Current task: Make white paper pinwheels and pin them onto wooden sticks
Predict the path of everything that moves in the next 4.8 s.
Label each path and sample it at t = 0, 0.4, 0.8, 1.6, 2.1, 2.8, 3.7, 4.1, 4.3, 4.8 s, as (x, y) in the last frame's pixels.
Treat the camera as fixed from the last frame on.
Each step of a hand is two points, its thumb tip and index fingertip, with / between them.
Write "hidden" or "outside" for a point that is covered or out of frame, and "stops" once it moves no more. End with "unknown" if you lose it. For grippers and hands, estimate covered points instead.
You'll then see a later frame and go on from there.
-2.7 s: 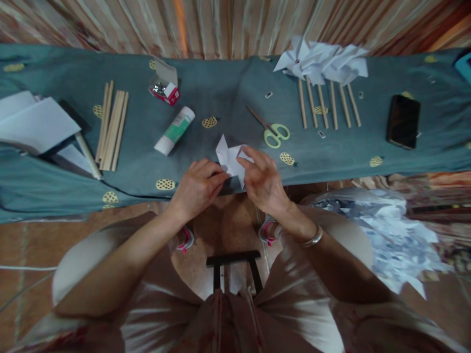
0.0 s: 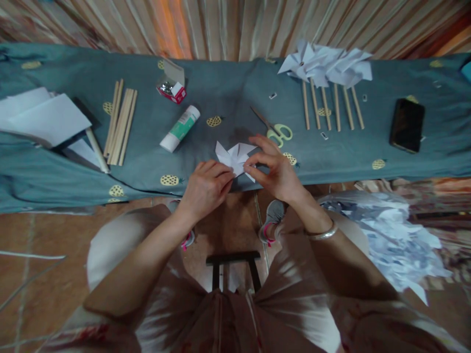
white paper pinwheel: (235, 162) (235, 161) (235, 161) (234, 161) (235, 162) (232, 159) (225, 153) (224, 155) (227, 152) (233, 158)
left hand: (232, 179)/(235, 177) (235, 179)/(239, 174) (236, 180)/(241, 176) (236, 179)/(241, 177) (232, 175)/(240, 172) (216, 156)/(219, 154) (226, 157)/(226, 151) (229, 160)/(227, 149) (226, 158)/(224, 145) (235, 163)/(231, 151)
right hand: (246, 167)/(244, 169) (240, 164)/(238, 167) (240, 165)/(237, 166) (239, 166)/(233, 165) (239, 176)/(232, 170) (240, 166)/(234, 169) (229, 174)/(218, 159) (234, 170)/(223, 159) (243, 162)/(249, 131) (232, 161)/(242, 137)

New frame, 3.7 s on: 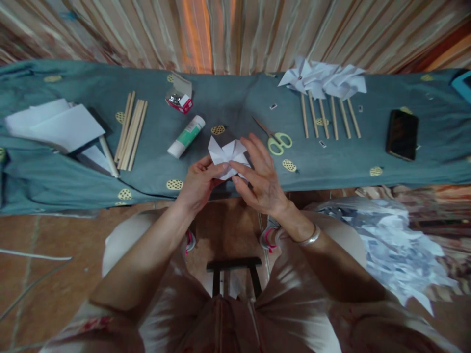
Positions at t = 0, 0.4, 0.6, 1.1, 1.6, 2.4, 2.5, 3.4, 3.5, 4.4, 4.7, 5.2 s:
white paper pinwheel: (229, 160) (228, 162) (231, 158) (236, 164) (236, 167) (218, 151) (214, 147) (184, 141) (183, 141) (157, 139) stops
left hand: (230, 164)/(229, 157) (232, 166)/(231, 156) (230, 164)/(228, 152) (238, 169)/(234, 158) (238, 170)/(234, 161) (222, 152)/(215, 145) (218, 149)/(211, 141) (188, 143)/(182, 136) (185, 144)/(181, 137) (157, 139)/(154, 135) stops
right hand: (233, 180)/(222, 165) (237, 175)/(227, 166) (246, 168)/(252, 140) (235, 168)/(245, 145) (235, 168)/(243, 151) (247, 151)/(251, 142) (252, 148)/(255, 140) (224, 141)/(225, 144) (214, 128)/(212, 130) (175, 98)/(176, 98) stops

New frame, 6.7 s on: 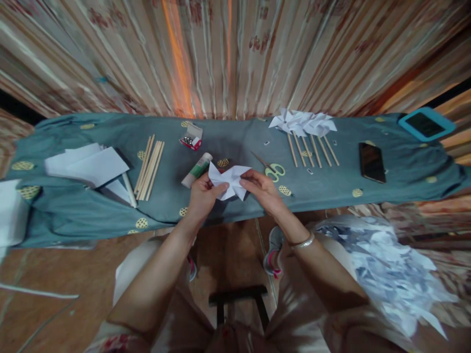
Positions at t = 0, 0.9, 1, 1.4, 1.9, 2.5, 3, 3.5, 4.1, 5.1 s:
white paper pinwheel: (230, 182) (241, 179) (241, 179) (237, 184) (215, 171) (220, 176) (223, 177) (235, 183) stops
small metal thumbtack: hidden hidden hidden hidden (253, 169) (244, 184) (250, 182) (239, 186) stops
left hand: (232, 185)/(225, 174) (230, 172)/(234, 174) (233, 175)/(235, 176) (242, 189)/(235, 185) (220, 174)/(215, 173) (222, 179)/(219, 176) (227, 181)/(223, 178) (241, 187)/(236, 184) stops
right hand: (240, 181)/(240, 179) (240, 182)/(243, 183) (241, 181)/(244, 182) (236, 187)/(238, 185) (251, 172)/(249, 172) (247, 187)/(240, 187) (249, 183)/(247, 185) (240, 190)/(240, 191) stops

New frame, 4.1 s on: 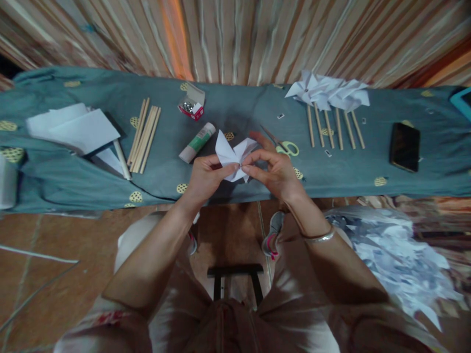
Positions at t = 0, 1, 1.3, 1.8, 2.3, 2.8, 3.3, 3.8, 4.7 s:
right hand: (241, 168)/(243, 168) (240, 169)/(242, 169) (240, 169)/(242, 169) (239, 169)/(243, 167) (238, 165)/(249, 143) (238, 165)/(243, 163) (237, 162)/(241, 154) (237, 160)/(241, 158) (235, 161)/(236, 162)

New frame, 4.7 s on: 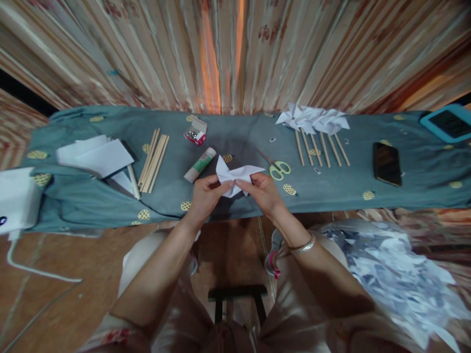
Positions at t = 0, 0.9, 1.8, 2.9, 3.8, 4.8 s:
white paper pinwheel: (235, 178) (238, 174) (248, 178) (258, 173) (253, 169) (246, 180)
wooden stick: (159, 165) (158, 166) (170, 159) (187, 162) (200, 164) (233, 186)
small metal thumbtack: (235, 181) (239, 176) (250, 180) (259, 176) (253, 172) hidden
left hand: (238, 182)/(234, 179) (161, 164)/(163, 160) (168, 163)/(168, 156) (184, 166)/(184, 157) (200, 171)/(202, 162) (227, 191)/(228, 199)
right hand: (234, 182)/(235, 181) (239, 177)/(241, 180) (249, 182)/(254, 184) (258, 177)/(264, 179) (252, 174)/(261, 176) (259, 182)/(252, 180)

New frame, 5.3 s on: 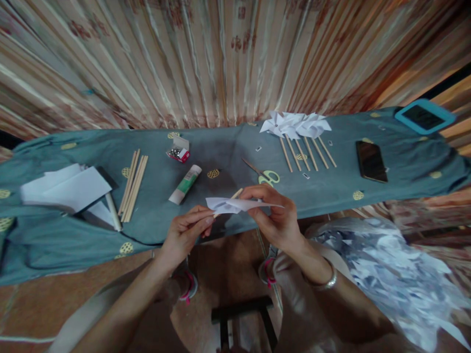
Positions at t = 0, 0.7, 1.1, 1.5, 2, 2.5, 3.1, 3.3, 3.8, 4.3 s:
white paper pinwheel: (234, 205) (234, 207) (233, 207) (237, 201) (239, 195) (236, 205) (239, 211) stops
wooden stick: (222, 212) (222, 213) (221, 214) (218, 216) (215, 232) (220, 249) (228, 254) (230, 255) (238, 254) (244, 252)
left hand: (216, 219)/(218, 222) (216, 220)/(219, 225) (216, 219)/(219, 224) (216, 221)/(220, 216) (224, 227)/(227, 224) (232, 238)/(232, 237) (239, 245)/(237, 241) (241, 247)/(239, 242) (247, 245)/(243, 243) (253, 245)/(247, 243)
right hand: (247, 205)/(240, 202) (246, 206)/(239, 203) (246, 207)/(240, 204) (242, 203)/(239, 204) (238, 198)/(241, 198) (235, 210)/(241, 207) (243, 211)/(244, 207) stops

